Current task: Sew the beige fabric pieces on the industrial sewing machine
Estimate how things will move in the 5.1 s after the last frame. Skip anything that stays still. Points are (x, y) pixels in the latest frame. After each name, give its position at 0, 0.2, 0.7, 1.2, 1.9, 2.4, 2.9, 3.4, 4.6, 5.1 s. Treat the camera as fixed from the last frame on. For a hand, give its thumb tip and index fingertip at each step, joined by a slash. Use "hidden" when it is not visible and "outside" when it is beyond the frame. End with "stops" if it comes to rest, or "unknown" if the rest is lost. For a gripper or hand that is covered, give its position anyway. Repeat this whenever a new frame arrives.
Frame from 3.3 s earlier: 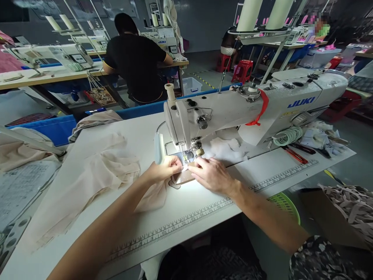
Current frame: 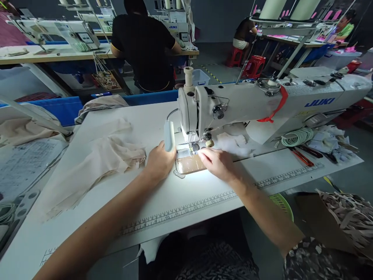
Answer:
small white fabric piece: (186, 159) (183, 164) (183, 171) (185, 167) (187, 168) stops
sheer beige fabric panel: (153, 177) (153, 183) (133, 199) (131, 204) stops
sheer beige fabric panel: hidden hidden hidden (96, 168) (94, 168) (82, 183) (93, 176) (98, 170) (157, 185) (155, 185)
left hand: (172, 152)/(173, 156) (169, 154)/(166, 163) (154, 170)/(150, 180) (124, 162)/(120, 165) (88, 186)/(101, 178) (84, 198)/(86, 193) (116, 181)/(115, 183) (94, 176)/(98, 180) (189, 160)/(184, 161) unknown
right hand: (202, 153)/(199, 158) (189, 163)/(191, 166) (185, 165)/(182, 166) (196, 161)/(192, 161) (207, 161)/(202, 165) (206, 161)/(202, 165) (206, 162)/(201, 165) (200, 168)/(195, 169) (198, 163)/(194, 163) (200, 162)/(199, 164)

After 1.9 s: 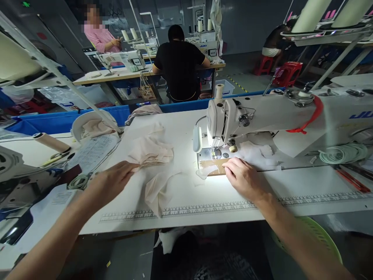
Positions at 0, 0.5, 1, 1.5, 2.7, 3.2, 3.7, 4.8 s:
small white fabric piece: (208, 170) (208, 170) (208, 170) (206, 170) (207, 172) (207, 173) (205, 171) (212, 159)
sheer beige fabric panel: (157, 191) (157, 191) (157, 191) (157, 191) (157, 191) (157, 191) (157, 191) (165, 196)
sheer beige fabric panel: (137, 159) (129, 169) (136, 165) (142, 160) (181, 181) (179, 181) (178, 181) (169, 174)
left hand: (133, 172)/(139, 168) (129, 181)/(129, 178) (150, 172)/(148, 174) (139, 164)/(140, 168) (211, 163)/(206, 163) unknown
right hand: (228, 166)/(223, 170) (227, 166)/(222, 169) (227, 167)/(222, 169) (221, 172)/(215, 173) (219, 167)/(215, 167) (221, 166)/(219, 169) (218, 169)/(214, 167) (224, 161)/(219, 161)

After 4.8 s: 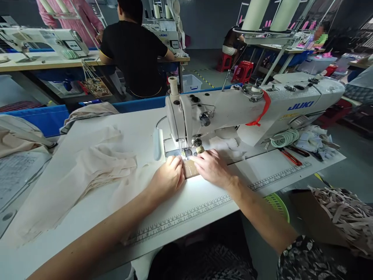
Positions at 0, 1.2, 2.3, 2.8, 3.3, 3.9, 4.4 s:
small white fabric piece: (184, 161) (184, 154) outside hidden hidden hidden hidden
sheer beige fabric panel: (129, 218) (131, 213) outside hidden hidden hidden hidden
sheer beige fabric panel: (133, 189) (133, 185) outside hidden hidden hidden hidden
small white fabric piece: hidden hidden hidden hidden (216, 147) (220, 146) (179, 169)
left hand: (182, 169)/(184, 166) (182, 166)/(185, 161) outside unknown
right hand: (196, 161)/(191, 162) (195, 147)/(198, 155) (193, 253)/(196, 259) (192, 246)/(192, 246) (226, 149)/(223, 151) (226, 152)/(225, 154) (230, 150)/(230, 153)

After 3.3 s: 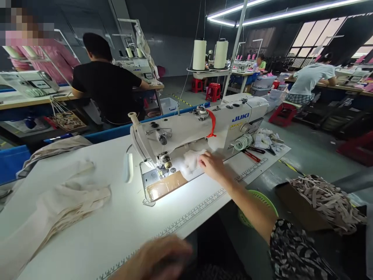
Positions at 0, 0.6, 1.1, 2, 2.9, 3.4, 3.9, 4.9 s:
small white fabric piece: (192, 160) (194, 158) (158, 189) (160, 191) stops
sheer beige fabric panel: hidden hidden hidden (52, 213) (90, 244) (118, 228) (122, 226) (121, 225)
left hand: (182, 237)/(190, 229) (189, 166)/(188, 170) (128, 192)/(128, 192) (79, 198)/(79, 200) (137, 198)/(131, 208) (155, 184)/(153, 189) (153, 184)/(152, 189) (154, 182)/(154, 187)
right hand: (201, 160)/(199, 162) (201, 163)/(201, 164) (204, 161)/(204, 163) (170, 196)/(166, 193) (164, 196)/(163, 189) (163, 194)/(162, 188) (165, 191)/(164, 186) (166, 190)/(163, 186)

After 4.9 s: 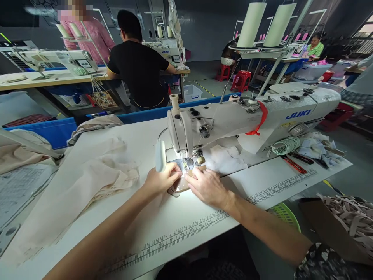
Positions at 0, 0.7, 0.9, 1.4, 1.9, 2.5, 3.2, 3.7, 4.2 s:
small white fabric piece: (181, 182) (186, 170) (186, 168) (186, 165) (187, 164) (182, 178) (180, 183) stops
sheer beige fabric panel: (147, 207) (147, 197) (148, 195) (145, 188) (146, 184) (150, 191) (110, 228) (111, 217) (111, 217)
sheer beige fabric panel: hidden hidden hidden hidden hidden hidden hidden (80, 187) (53, 230)
left hand: (178, 172)/(177, 176) (182, 179)/(187, 172) (182, 177)/(189, 169) (183, 178)/(189, 171) (182, 177)/(188, 169) (168, 170)/(173, 171) (127, 199)/(127, 205) (84, 176)/(88, 181) (44, 210)/(70, 199)
right hand: (189, 182)/(185, 176) (197, 171)/(193, 172) (198, 169)/(194, 172) (197, 159)/(197, 163) (197, 159)/(198, 163) (191, 172)/(187, 175) (186, 178)/(186, 185) (197, 173)/(190, 175) (197, 182)/(187, 185)

